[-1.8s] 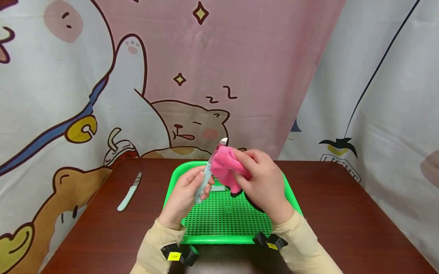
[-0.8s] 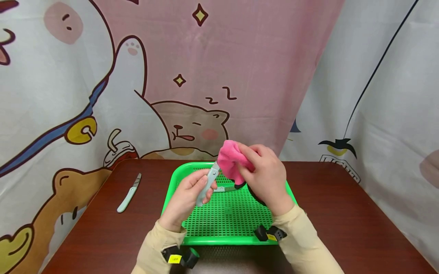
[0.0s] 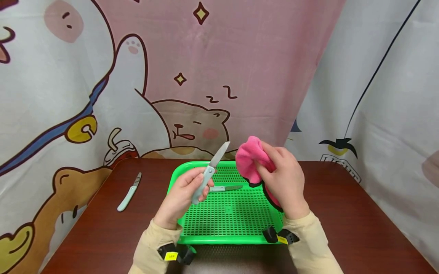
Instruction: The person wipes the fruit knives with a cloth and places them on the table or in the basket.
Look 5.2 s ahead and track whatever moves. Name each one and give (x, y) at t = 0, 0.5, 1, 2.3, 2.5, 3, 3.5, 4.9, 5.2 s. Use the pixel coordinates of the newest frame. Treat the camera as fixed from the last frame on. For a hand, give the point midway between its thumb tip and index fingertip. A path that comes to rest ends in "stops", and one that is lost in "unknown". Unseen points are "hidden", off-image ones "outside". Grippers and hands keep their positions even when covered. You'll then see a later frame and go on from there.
pink cloth: (251, 158) (255, 161) (256, 163) (233, 173) (225, 176) (234, 168) (251, 161) (223, 175) (229, 171)
right hand: (264, 153) (268, 156) (270, 158) (248, 168) (239, 170) (248, 162) (266, 156) (236, 168) (242, 165)

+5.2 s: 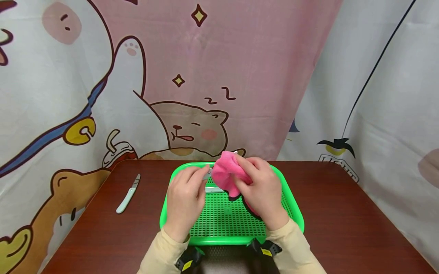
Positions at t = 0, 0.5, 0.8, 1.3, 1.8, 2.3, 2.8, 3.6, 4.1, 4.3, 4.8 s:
pink cloth: (228, 172) (242, 165) (245, 163) (244, 168) (223, 178) (228, 174) (241, 167) (285, 163) (314, 169) (315, 170) (318, 172)
fruit knife with pale green handle: (209, 173) (213, 173) (212, 173) (209, 171) (207, 173) (210, 175) (214, 173) (215, 175) (215, 173) (220, 170) (229, 167)
left hand: (212, 172) (214, 173) (213, 173) (211, 172) (211, 171) (214, 173) (215, 173) (217, 175) (217, 175) (221, 172) (232, 170)
right hand: (241, 165) (256, 160) (260, 159) (258, 163) (238, 171) (242, 168) (257, 161) (302, 157) (331, 164) (333, 165) (335, 167)

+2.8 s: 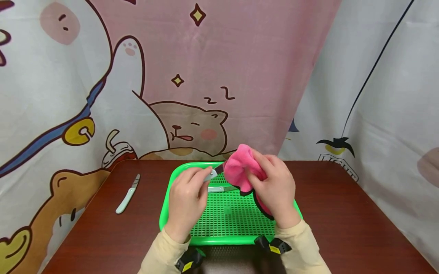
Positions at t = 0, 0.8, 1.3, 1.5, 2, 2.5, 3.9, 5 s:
pink cloth: (240, 167) (285, 163) (314, 169) (314, 170) (318, 172) stops
fruit knife with pale green handle: (213, 174) (214, 175) (214, 174) (218, 170) (227, 167) (230, 179) (224, 195) (220, 195)
left hand: (214, 174) (216, 175) (216, 176) (221, 172) (231, 170) (234, 180) (228, 191) (179, 165)
right hand: (256, 161) (301, 157) (331, 164) (332, 165) (334, 166) stops

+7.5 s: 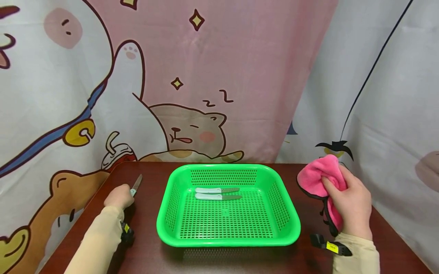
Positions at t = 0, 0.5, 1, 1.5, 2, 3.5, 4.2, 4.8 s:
pink cloth: (319, 176) (319, 176) (318, 176) (319, 176) (317, 174) (231, 174) (235, 164) (253, 154)
fruit knife with pale green handle: (132, 192) (132, 191) (133, 191) (142, 173) (158, 154) (216, 170) (219, 171) (215, 168)
left hand: (133, 200) (132, 200) (134, 200) (142, 181) (164, 159) (223, 179) (223, 180) (221, 177)
right hand: (336, 171) (337, 172) (336, 171) (336, 171) (334, 170) (245, 170) (247, 158) (267, 150)

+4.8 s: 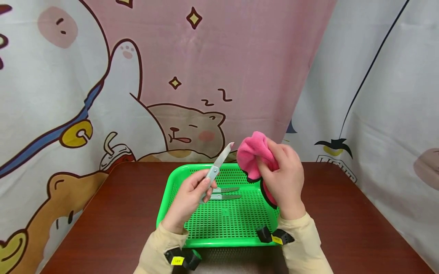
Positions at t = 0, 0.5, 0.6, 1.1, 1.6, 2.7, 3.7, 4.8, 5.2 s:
pink cloth: (252, 154) (223, 175) (222, 175) (235, 161) (249, 155) (229, 169) (254, 161) (233, 166) (246, 159)
fruit knife with pale green handle: (214, 171) (210, 181) (211, 181) (218, 173) (216, 174) (214, 177) (207, 171) (212, 173) (213, 174)
right hand: (266, 149) (235, 170) (234, 170) (246, 156) (263, 150) (242, 163) (267, 156) (245, 160) (259, 153)

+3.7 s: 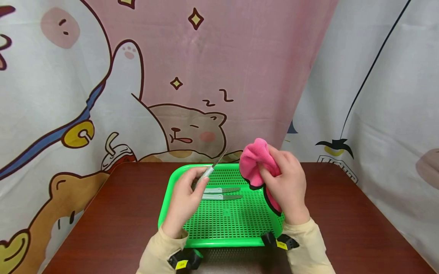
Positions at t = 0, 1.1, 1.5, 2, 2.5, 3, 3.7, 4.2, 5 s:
pink cloth: (255, 161) (235, 166) (247, 159) (226, 176) (223, 175) (246, 160) (229, 177) (246, 170) (309, 170)
fruit knife with pale green handle: (209, 171) (214, 173) (215, 174) (209, 174) (207, 178) (215, 174) (212, 178) (220, 182) (225, 186)
left hand: (215, 176) (214, 175) (216, 176) (213, 175) (212, 176) (216, 176) (217, 178) (222, 184) (227, 190)
right hand: (269, 156) (247, 160) (260, 154) (239, 169) (235, 169) (258, 155) (243, 171) (260, 164) (326, 165)

